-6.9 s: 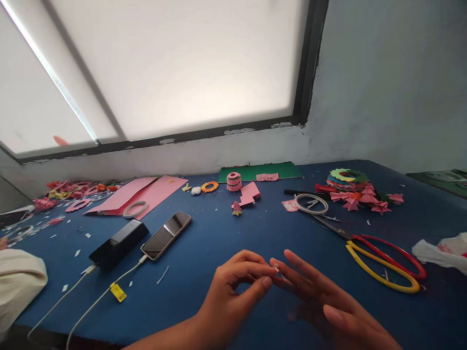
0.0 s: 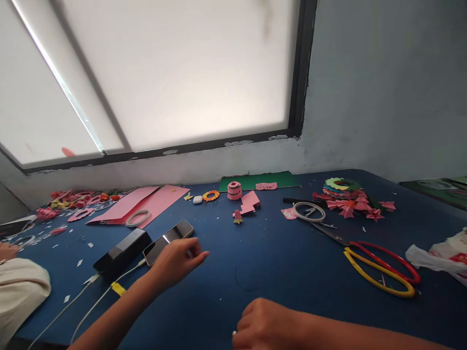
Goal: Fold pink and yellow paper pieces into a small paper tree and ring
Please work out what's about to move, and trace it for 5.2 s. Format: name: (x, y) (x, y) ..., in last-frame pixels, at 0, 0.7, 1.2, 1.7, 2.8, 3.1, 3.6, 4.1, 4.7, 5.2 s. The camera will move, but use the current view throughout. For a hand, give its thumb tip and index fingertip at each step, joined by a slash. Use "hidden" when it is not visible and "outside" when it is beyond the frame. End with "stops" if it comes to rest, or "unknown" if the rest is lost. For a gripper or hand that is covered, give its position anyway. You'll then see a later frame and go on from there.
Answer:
white tape roll: (309, 211) (305, 206) (284, 231) (283, 274) (276, 276) (260, 261) (254, 248) (255, 253) (254, 253) (220, 232)
scissors with red and yellow handles: (358, 252) (358, 252) (358, 252) (358, 252) (358, 252) (353, 248) (358, 252) (331, 269) (323, 263) (320, 266)
small pink and yellow paper tree: (237, 217) (248, 227) stops
left hand: (206, 251)/(199, 256) (248, 235)/(250, 221) (267, 246)/(260, 214) (267, 266)/(266, 256) (288, 308)/(278, 259) (274, 282)/(264, 245) (269, 282)/(264, 245) (273, 291)/(266, 244) (273, 295)/(272, 252) (229, 255)/(234, 226)
right hand: outside (307, 216)/(308, 217) (301, 219)/(291, 229) (278, 252)/(275, 267) (284, 247)/(281, 245) (356, 253)/(370, 255) (365, 264)/(360, 241) (345, 274)/(338, 254) (342, 268)/(332, 255) (339, 269)/(329, 260)

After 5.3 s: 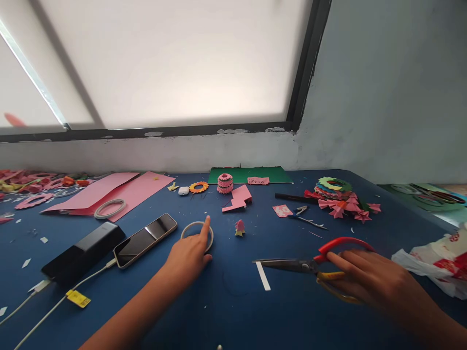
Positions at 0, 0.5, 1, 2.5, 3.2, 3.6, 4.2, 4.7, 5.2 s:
white tape roll: (197, 236) (219, 245) stops
scissors with red and yellow handles: (317, 267) (309, 256) (323, 253) (341, 263) stops
small pink and yellow paper tree: (240, 228) (240, 228) (240, 228) (244, 234) (272, 261) (271, 260) (274, 261) (275, 262) (276, 264)
short strip of white tape: (263, 276) (249, 258) (247, 255) (272, 238) (277, 261) hidden hidden hidden hidden
left hand: (205, 254)/(208, 221) (259, 269)/(251, 281) (257, 271)/(246, 272) (245, 234)/(247, 230) (269, 266)/(267, 259) (271, 268)/(264, 266) (272, 270)/(268, 267) (271, 272)/(271, 268) (272, 274)/(276, 274)
right hand: (335, 274)/(324, 261) (320, 264)/(313, 253) (333, 262)/(327, 246) (273, 238)/(281, 247) (278, 264)/(287, 268) (270, 268)/(285, 269) (271, 265)/(289, 269) (273, 267)/(291, 270) (270, 270)/(288, 274)

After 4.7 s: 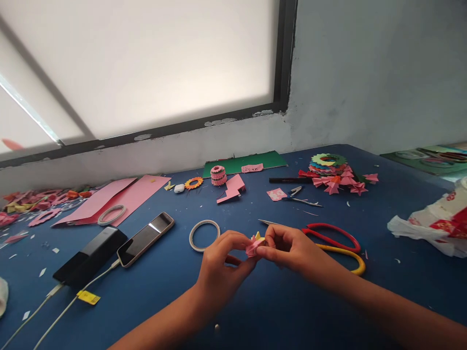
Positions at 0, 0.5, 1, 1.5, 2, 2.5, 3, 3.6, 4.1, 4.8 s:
left hand: (256, 255)/(254, 251) (256, 257)/(259, 256) (253, 257)/(257, 258) (255, 257)/(257, 263) (257, 259)/(258, 259) (256, 257)/(255, 257) (254, 257)/(254, 255) (253, 256)/(255, 255) (254, 258)/(254, 255) (252, 251)/(245, 243)
right hand: (255, 249)/(275, 250) (253, 252)/(273, 254) (251, 256)/(269, 254) (253, 258)/(269, 254) (254, 253)/(270, 252) (255, 249)/(269, 252) (256, 247)/(268, 250) (257, 246)/(265, 251) (257, 247)/(252, 249) (265, 242)/(256, 246)

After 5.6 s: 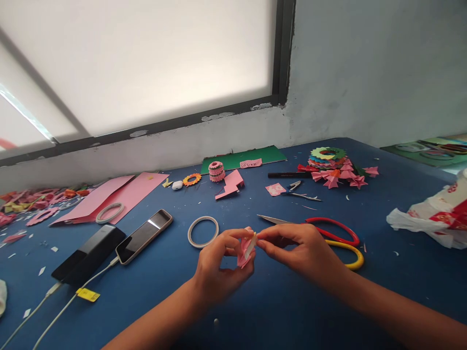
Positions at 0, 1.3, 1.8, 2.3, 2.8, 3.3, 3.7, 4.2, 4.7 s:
small pink and yellow paper tree: (247, 249) (249, 250) (251, 254) (253, 255) (257, 257) (255, 257) (251, 254) stops
short strip of white tape: (250, 248) (249, 252) (253, 258) (258, 265) (259, 276) (263, 262) hidden hidden hidden
left hand: (251, 257)/(244, 259) (251, 251)/(260, 243) (257, 255)/(262, 247) (259, 257)/(264, 251) (261, 261)/(266, 258) (263, 263)/(266, 256) (255, 258)/(263, 249) (256, 256)/(261, 252) (257, 256)/(259, 253)
right hand: (259, 243)/(253, 245) (263, 250)/(265, 262) (266, 256)/(264, 267) (266, 265)/(267, 280) (269, 283)/(266, 295) (265, 259)/(269, 273) (264, 252)/(268, 262) (256, 247)/(266, 251) (260, 249)/(269, 257)

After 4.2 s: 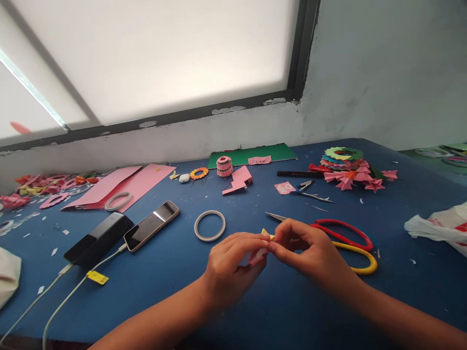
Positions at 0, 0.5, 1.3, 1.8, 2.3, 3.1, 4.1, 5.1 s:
small pink and yellow paper tree: (261, 247) (262, 247) (264, 249) (263, 248) (264, 249) (264, 235) stops
left hand: (267, 252)/(274, 248) (268, 252)/(272, 249) (268, 253)/(274, 251) (266, 254)/(273, 252) (268, 256)/(273, 256) (262, 248)/(265, 231) (264, 240)/(266, 237) (263, 247)/(268, 239)
right hand: (266, 243)/(277, 248) (271, 245)/(280, 254) (270, 249)/(282, 254) (271, 247)/(283, 253) (265, 251)/(282, 252) (278, 236)/(270, 235) (264, 241)/(262, 241) (271, 246)/(264, 220)

